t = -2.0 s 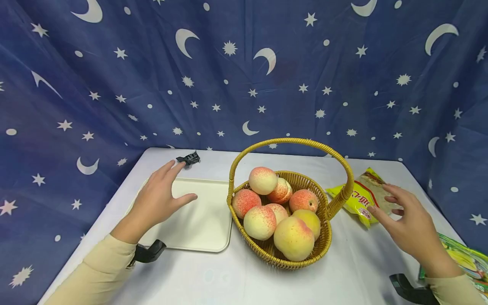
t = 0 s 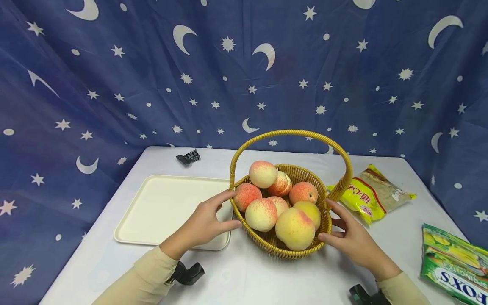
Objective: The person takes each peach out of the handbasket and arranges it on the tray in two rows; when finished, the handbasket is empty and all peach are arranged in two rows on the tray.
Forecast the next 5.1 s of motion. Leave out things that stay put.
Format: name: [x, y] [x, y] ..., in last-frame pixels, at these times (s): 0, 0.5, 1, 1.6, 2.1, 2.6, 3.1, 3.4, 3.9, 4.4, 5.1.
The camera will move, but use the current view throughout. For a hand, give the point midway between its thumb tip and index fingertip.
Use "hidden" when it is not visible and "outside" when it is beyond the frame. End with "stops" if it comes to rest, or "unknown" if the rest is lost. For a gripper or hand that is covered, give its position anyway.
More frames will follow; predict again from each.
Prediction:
wicker basket with handle: [284, 212] [284, 201] stops
red-speckled cream peach: [262, 215] [261, 200] [263, 199] [263, 198] [262, 198] [260, 196] [254, 196] [254, 197] [252, 202] [224, 198] [215, 188]
large yellow peach: [295, 229] [292, 214] stops
pale pink-topped peach: [263, 174] [266, 164] stops
small cream peach: [278, 207] [277, 194] stops
left hand: [239, 207] [243, 192] [254, 195] [262, 194] [264, 195] [262, 195] [257, 193] [256, 196] [252, 197] [225, 196] [214, 186]
right hand: [320, 215] [319, 203] [319, 200] [319, 202] stops

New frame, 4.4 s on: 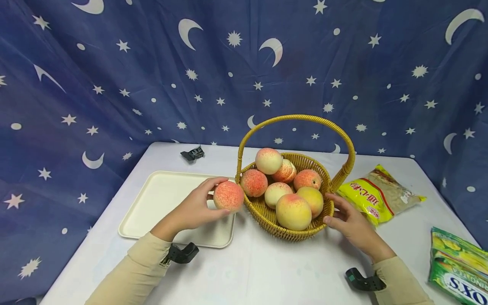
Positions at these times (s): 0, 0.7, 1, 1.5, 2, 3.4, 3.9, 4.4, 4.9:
red-speckled cream peach: [228, 197] [219, 186] [223, 185] stops
left hand: [229, 194] [218, 183] [222, 180] [222, 180] [224, 181] [220, 182] [225, 181] [243, 191] [269, 198]

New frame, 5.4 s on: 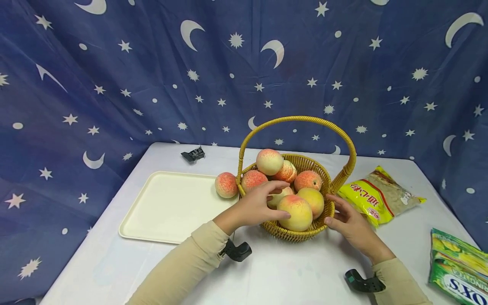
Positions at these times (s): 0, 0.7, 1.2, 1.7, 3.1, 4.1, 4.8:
large yellow peach: [294, 213] [294, 213] [294, 213] [292, 212] [228, 211] [220, 225] [217, 231]
left hand: [289, 199] [294, 206] [294, 208] [291, 207] [228, 207] [220, 221] [218, 228]

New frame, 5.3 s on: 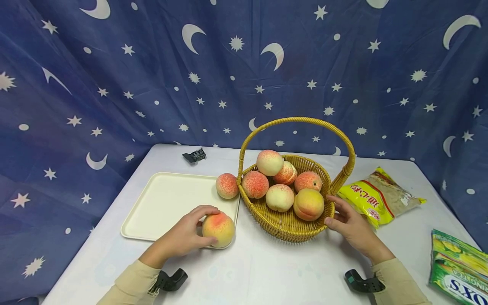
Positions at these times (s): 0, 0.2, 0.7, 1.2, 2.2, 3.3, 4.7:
left hand: [220, 227] [219, 227] [220, 225] [227, 211] [279, 169] [276, 158] [278, 163]

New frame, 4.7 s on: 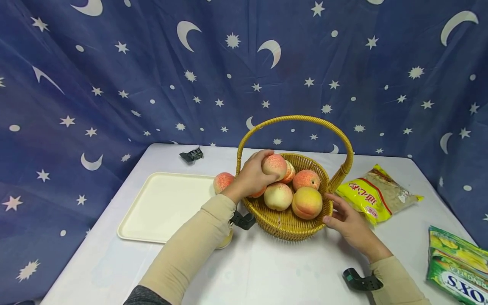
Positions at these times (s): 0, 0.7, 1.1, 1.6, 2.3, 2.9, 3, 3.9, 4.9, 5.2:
pale pink-topped peach: [274, 168] [279, 181] [264, 189] [236, 193] [200, 180] [195, 180] [195, 180] [199, 181] stops
left hand: [276, 162] [281, 176] [266, 186] [236, 190] [199, 177] [194, 176] [193, 175] [198, 176] stops

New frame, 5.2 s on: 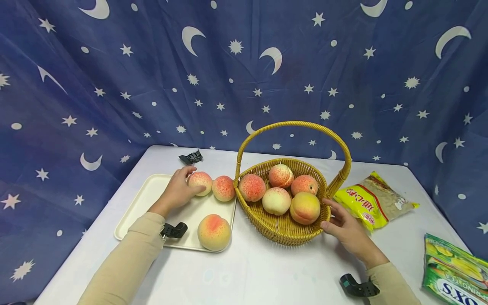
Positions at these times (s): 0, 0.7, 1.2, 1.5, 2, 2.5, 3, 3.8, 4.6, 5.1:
small cream peach: [276, 201] [276, 201] [276, 201] [276, 201] [276, 201] [276, 201] [278, 201] [278, 205] [275, 212] [275, 214]
left hand: [199, 177] [200, 177] [201, 174] [209, 177] [236, 192] [263, 193] [284, 192] [284, 197] [280, 205] [280, 208]

